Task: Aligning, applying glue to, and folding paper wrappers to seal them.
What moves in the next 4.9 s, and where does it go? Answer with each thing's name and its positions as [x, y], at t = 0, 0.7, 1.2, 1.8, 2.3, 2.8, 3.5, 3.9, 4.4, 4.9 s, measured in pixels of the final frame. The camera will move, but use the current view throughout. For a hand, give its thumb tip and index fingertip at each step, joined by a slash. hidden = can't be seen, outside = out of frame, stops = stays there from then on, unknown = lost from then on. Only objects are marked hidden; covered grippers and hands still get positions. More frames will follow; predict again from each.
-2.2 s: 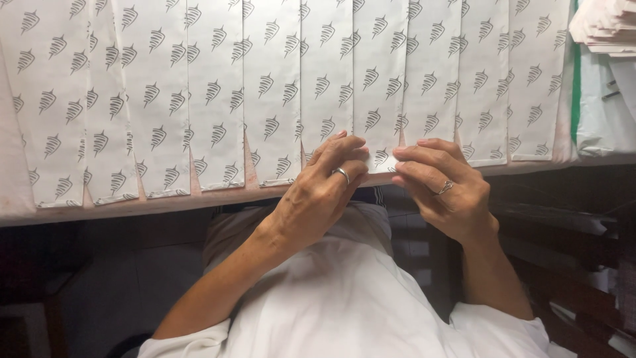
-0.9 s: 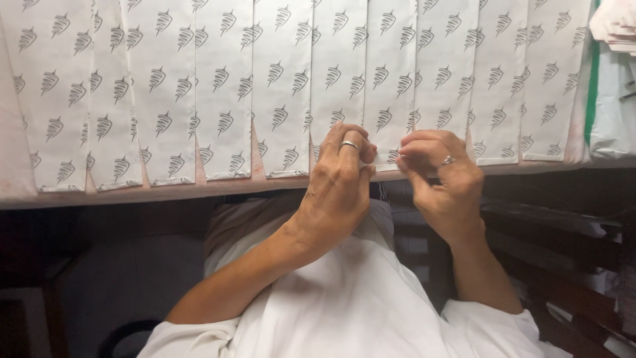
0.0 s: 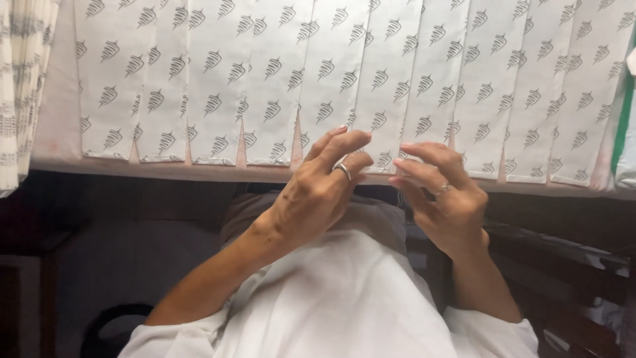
left hand: [360, 170]/[369, 165] [357, 169]/[356, 173] [360, 170]/[356, 173] [355, 167]/[357, 163] [377, 164]/[367, 152] [347, 166]/[360, 157] [299, 168]/[299, 161] [303, 170]/[298, 175] [305, 162]/[299, 166] [296, 166]/[299, 164]
right hand: [395, 174]/[394, 162] [394, 169]/[390, 165] [389, 169]/[388, 173] [370, 160]/[384, 154] [391, 162]/[389, 158] [386, 158]/[385, 153] [333, 168]/[327, 161] [338, 166]/[333, 168] [331, 161]/[336, 165] [325, 161]/[328, 154]

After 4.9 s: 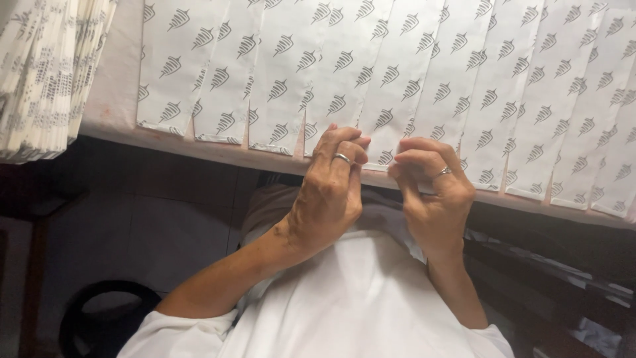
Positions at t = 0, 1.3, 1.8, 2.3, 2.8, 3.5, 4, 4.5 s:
left hand: [357, 164]/[364, 163] [310, 156]/[318, 144] [311, 152]/[311, 153] [310, 158]/[307, 161] [312, 153]/[302, 149] [319, 147]/[310, 140] [298, 160]/[299, 155] [251, 148]/[248, 137]
right hand: [388, 164]/[395, 157] [341, 159]/[339, 145] [343, 157]/[339, 154] [343, 159]/[342, 163] [340, 154]/[341, 155] [338, 158]/[335, 156] [346, 154]/[340, 147] [286, 153]/[276, 146]

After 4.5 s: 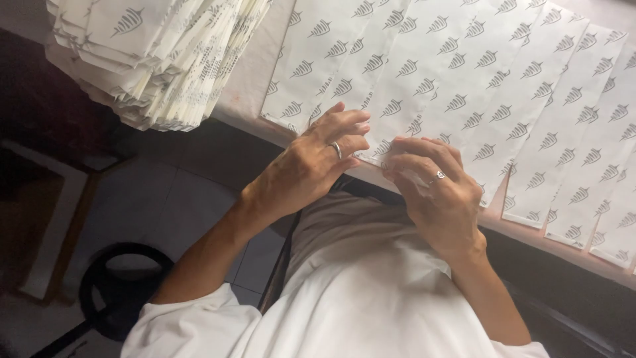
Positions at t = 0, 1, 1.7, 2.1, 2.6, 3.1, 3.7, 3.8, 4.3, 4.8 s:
left hand: [364, 158]/[367, 148] [363, 155]/[359, 160] [368, 153]/[358, 143] [378, 156]/[367, 143] [362, 145]/[363, 137] [346, 157]/[356, 150] [312, 138]/[316, 124] [311, 138]/[314, 126] [311, 138]/[307, 138] [308, 130]/[302, 135]
right hand: [390, 168]/[389, 160] [392, 164]/[387, 169] [387, 157]/[387, 156] [392, 164]/[385, 158] [383, 163]/[387, 160] [389, 167]/[388, 160] [339, 146]/[338, 136] [339, 145]/[340, 138] [336, 146]/[334, 143] [334, 136]/[332, 148]

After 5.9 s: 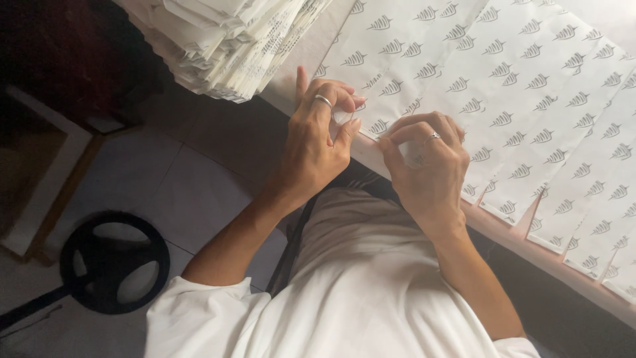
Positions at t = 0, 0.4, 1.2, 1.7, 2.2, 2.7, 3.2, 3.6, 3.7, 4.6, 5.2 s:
left hand: [356, 120]/[349, 116] [361, 116]/[356, 116] [360, 111]/[359, 104] [298, 106]/[324, 83] [303, 94]/[319, 85] [313, 102]/[322, 88] [317, 91]/[312, 95] [315, 90]/[313, 96] [314, 90]/[312, 96] [318, 88]/[299, 71] [304, 80]/[299, 65]
right hand: [383, 133]/[390, 146] [377, 127]/[391, 123] [387, 133]/[393, 127] [332, 118]/[338, 112] [336, 110]/[335, 112] [345, 112]/[340, 119] [345, 110]/[345, 122] [342, 109]/[345, 120] [341, 111]/[346, 121] [349, 110]/[347, 104] [349, 118]/[350, 100]

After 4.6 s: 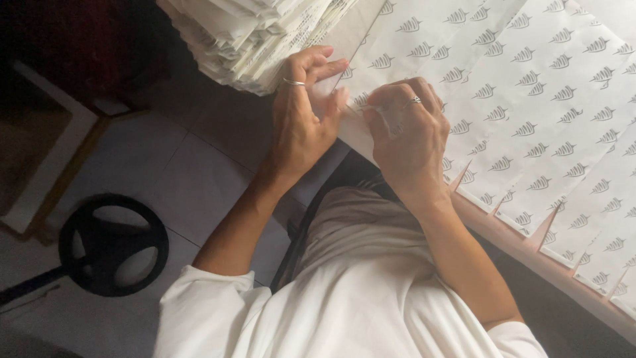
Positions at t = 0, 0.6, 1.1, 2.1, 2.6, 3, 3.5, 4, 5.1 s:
stack of white leaf-print paper wrappers: [507, 89] [507, 89] [507, 89] [507, 89] [507, 89] [577, 151] [565, 144] [578, 145] outside
left hand: [345, 85]/[328, 66] [332, 76]/[328, 61] [395, 152]/[379, 136] [497, 225]/[515, 230] [498, 208]/[466, 200] [429, 34]/outside [484, 60]/[450, 2] [596, 136]/[553, 76] outside
right hand: [373, 110]/[372, 104] [371, 118]/[375, 100] [464, 228]/[470, 223] [549, 257]/[552, 261] outside unknown

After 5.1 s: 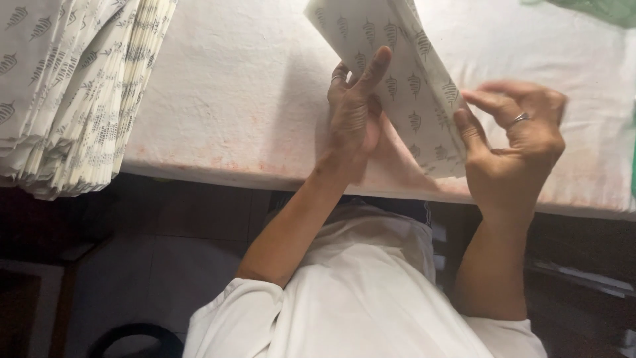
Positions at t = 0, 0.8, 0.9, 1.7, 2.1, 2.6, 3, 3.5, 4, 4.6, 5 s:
stack of white leaf-print paper wrappers: [397, 78] [398, 106] [400, 106] [402, 111] [397, 114] [398, 116] [393, 115] [387, 120] [384, 123] stops
left hand: [381, 59]/[369, 46] [336, 103]/[307, 53] [341, 103]/[316, 54] [365, 102]/[348, 55] [367, 104]/[351, 60] [368, 104]/[352, 62] [368, 103]/[351, 61] [366, 110]/[350, 61] stops
right hand: [456, 107]/[469, 94] [484, 120]/[504, 122] [496, 119]/[511, 125] [530, 133]/[535, 126] [522, 131]/[526, 134] [530, 123]/[533, 129] [523, 131]/[529, 133] [522, 135]/[523, 139] [521, 133]/[524, 137] [526, 128]/[530, 132] [522, 129]/[525, 131]

